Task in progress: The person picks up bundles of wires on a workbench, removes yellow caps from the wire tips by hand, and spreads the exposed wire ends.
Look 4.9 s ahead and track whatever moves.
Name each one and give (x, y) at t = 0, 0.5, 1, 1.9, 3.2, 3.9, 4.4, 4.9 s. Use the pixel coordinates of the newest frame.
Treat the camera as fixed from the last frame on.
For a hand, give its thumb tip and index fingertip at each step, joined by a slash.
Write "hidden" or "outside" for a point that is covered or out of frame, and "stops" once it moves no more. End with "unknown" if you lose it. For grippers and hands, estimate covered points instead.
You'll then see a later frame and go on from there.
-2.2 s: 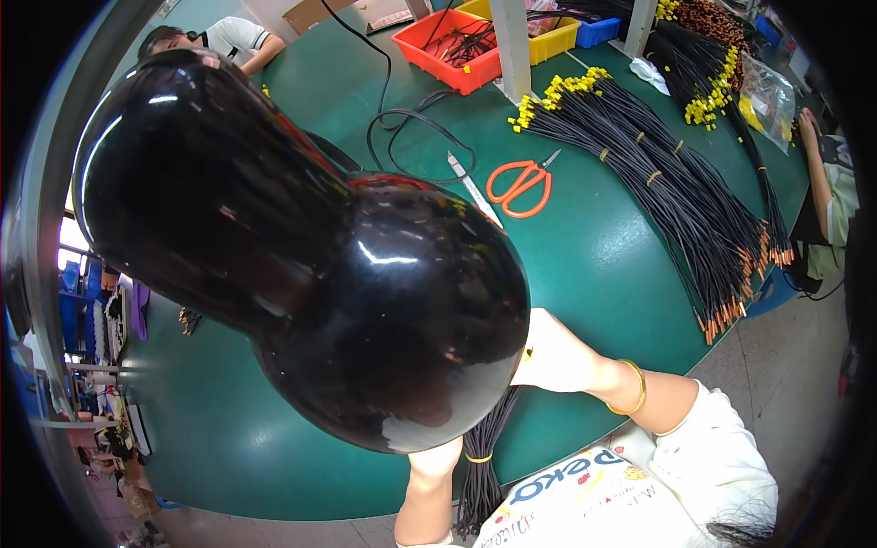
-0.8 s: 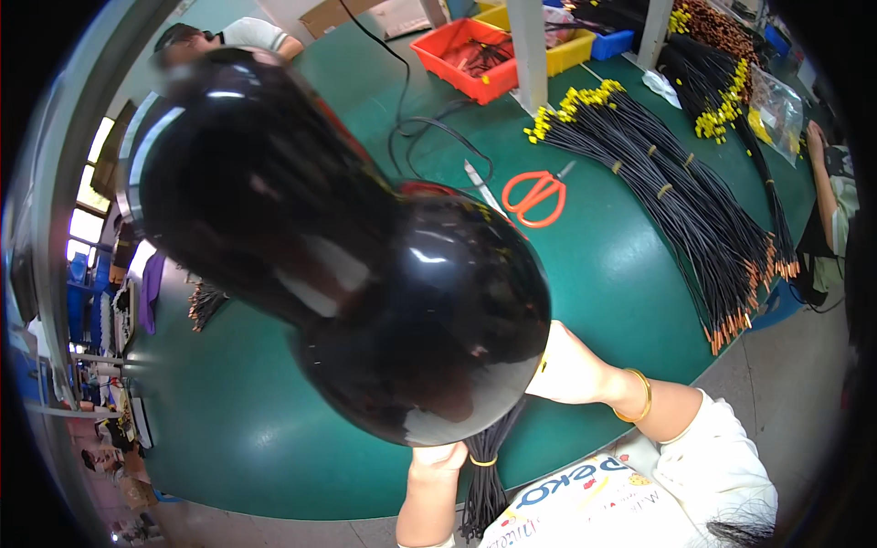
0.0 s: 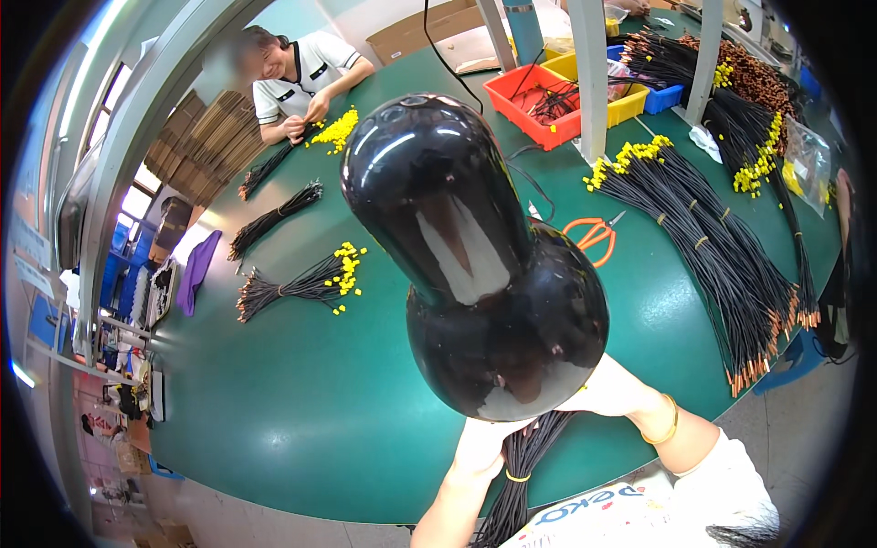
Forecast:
left hand: (529, 407)/(522, 383) (522, 406)/(505, 392) (518, 410)/(501, 382) (514, 416)/(501, 398) (509, 413)/(499, 399) (518, 416)/(509, 401) (532, 414)/(523, 393) (505, 411)/(498, 398)

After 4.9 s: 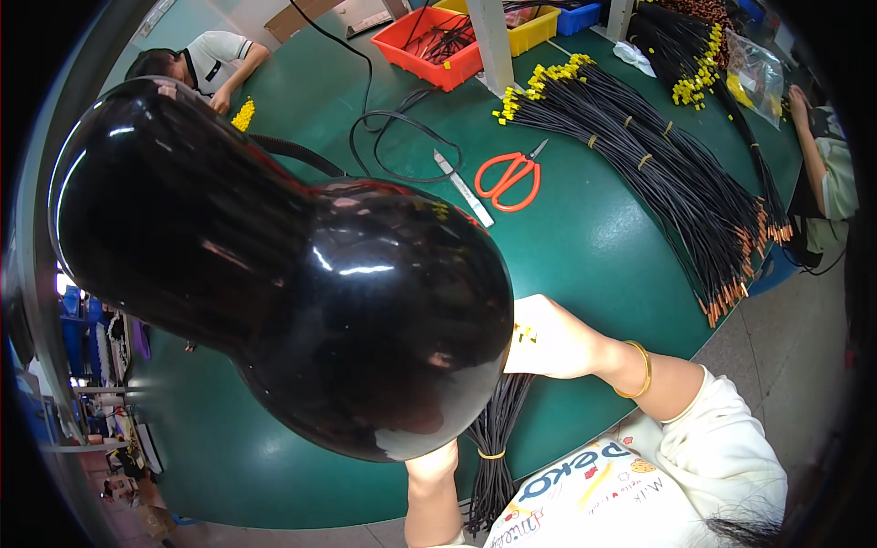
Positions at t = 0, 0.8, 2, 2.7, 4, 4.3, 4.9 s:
left hand: (453, 390)/(441, 377) (450, 389)/(434, 373) (468, 385)/(454, 372) (482, 379)/(469, 369) (477, 387)/(463, 380) (482, 385)/(468, 386) (482, 387)/(474, 386)
right hand: (490, 368)/(475, 352) (487, 370)/(474, 353) (487, 375)/(465, 357) (482, 373)/(476, 350) (487, 346)/(480, 325) (488, 381)/(480, 345) (489, 374)/(482, 348)

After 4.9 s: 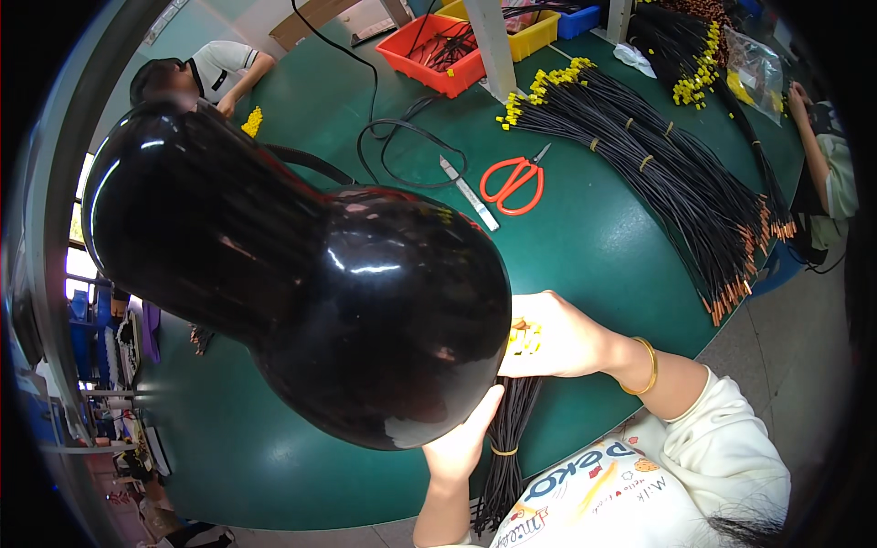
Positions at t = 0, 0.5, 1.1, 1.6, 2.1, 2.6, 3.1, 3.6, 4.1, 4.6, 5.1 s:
bundle of black wires with yellow and copper tips: (506, 441) (506, 441) (509, 435) (508, 437) (508, 439) (506, 440) (506, 440) (498, 407) (498, 416) (498, 421) (496, 424)
left hand: (488, 388)/(480, 386) (488, 389)/(478, 388) (483, 393)/(473, 381) (488, 386)/(474, 382) (483, 389)/(477, 369) (484, 386)/(483, 368) (484, 384)/(482, 372) (457, 379)/(457, 362) (455, 376)/(456, 367) (458, 374)/(459, 363) (456, 377)/(454, 358)
right hand: (494, 374)/(487, 349) (496, 372)/(486, 355) (498, 359)/(487, 337) (497, 388)/(486, 351) (499, 381)/(493, 358) (503, 389)/(498, 368) (503, 388)/(497, 367) outside outside outside outside

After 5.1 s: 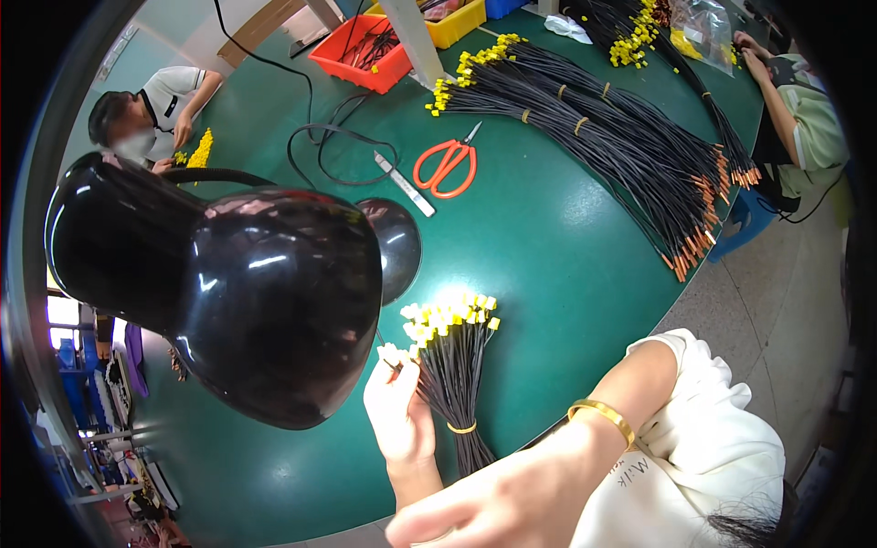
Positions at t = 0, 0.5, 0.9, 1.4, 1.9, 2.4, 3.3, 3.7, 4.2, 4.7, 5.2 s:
bundle of black wires with yellow and copper tips: (459, 408) (457, 421) (470, 418) (473, 417) (471, 416) (475, 419) (475, 426) (474, 433) (470, 439) stops
left hand: (412, 366)/(408, 347) (409, 372)/(400, 360) (442, 376)/(431, 370) (447, 376)/(436, 371) (441, 374)/(432, 378) (434, 371)/(431, 369) (442, 377)/(433, 376) (432, 370)/(422, 360) (429, 378)/(422, 367) (434, 372)/(427, 370) (424, 371)/(418, 372)
right hand: outside (419, 374)/(392, 331) (442, 364)/(439, 341) (436, 367)/(429, 343) (442, 366)/(427, 345) (437, 355)/(432, 335) (437, 349)/(418, 346) (433, 357)/(417, 349) stops

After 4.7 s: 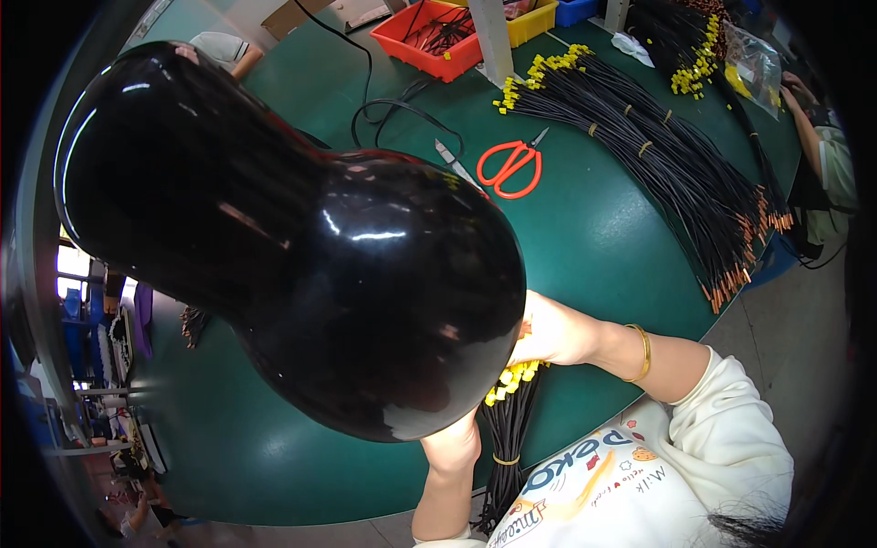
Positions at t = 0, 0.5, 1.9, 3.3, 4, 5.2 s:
bundle of black wires with yellow and copper tips: (507, 448) (507, 447) (506, 445) outside (356, 421) (471, 416)
left hand: (478, 374)/(472, 372) (466, 372)/(461, 373) (475, 425)/(469, 401) outside/(313, 547) (356, 502)/(362, 484) (487, 417)/(493, 378)
right hand: (486, 364)/(472, 358) (482, 362)/(469, 354) (482, 353)/(468, 352) (539, 334)/(531, 359) (473, 355)/(465, 353) (460, 398)/(451, 382)

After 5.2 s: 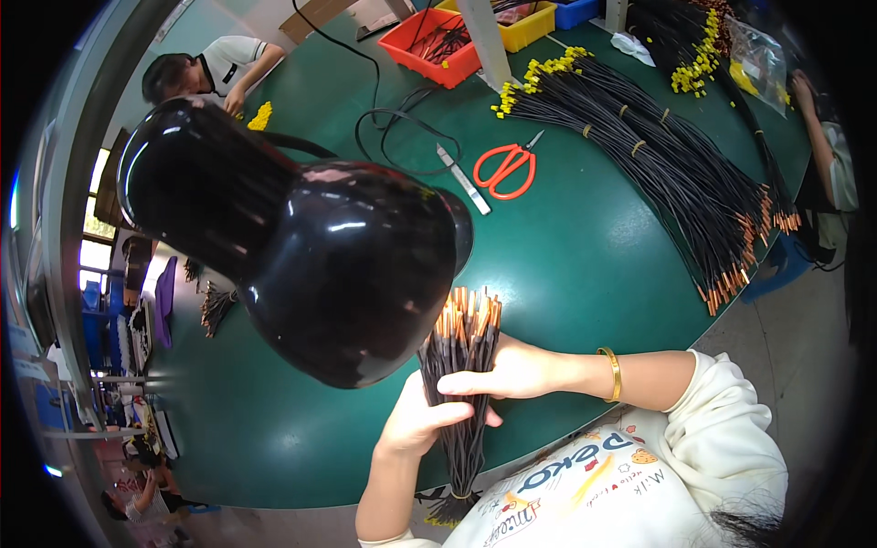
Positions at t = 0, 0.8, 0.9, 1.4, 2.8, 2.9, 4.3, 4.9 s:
bundle of black wires with yellow and copper tips: (460, 404) (445, 425) (446, 425) (445, 426) (476, 412) (477, 412) (470, 411) (480, 409)
left hand: (470, 404)/(483, 369) (401, 390)/(400, 353) (398, 394)/(396, 353) (396, 401)/(395, 357) (452, 389)/(442, 357) (452, 389)/(442, 357) (425, 391)/(421, 361) (445, 391)/(435, 358)
right hand: (444, 384)/(441, 370) (472, 336)/(445, 317) (477, 339)/(446, 323) (472, 357)/(455, 331) (457, 368)/(447, 342) (456, 366)/(448, 342) (464, 351)/(442, 314) (456, 356)/(454, 324)

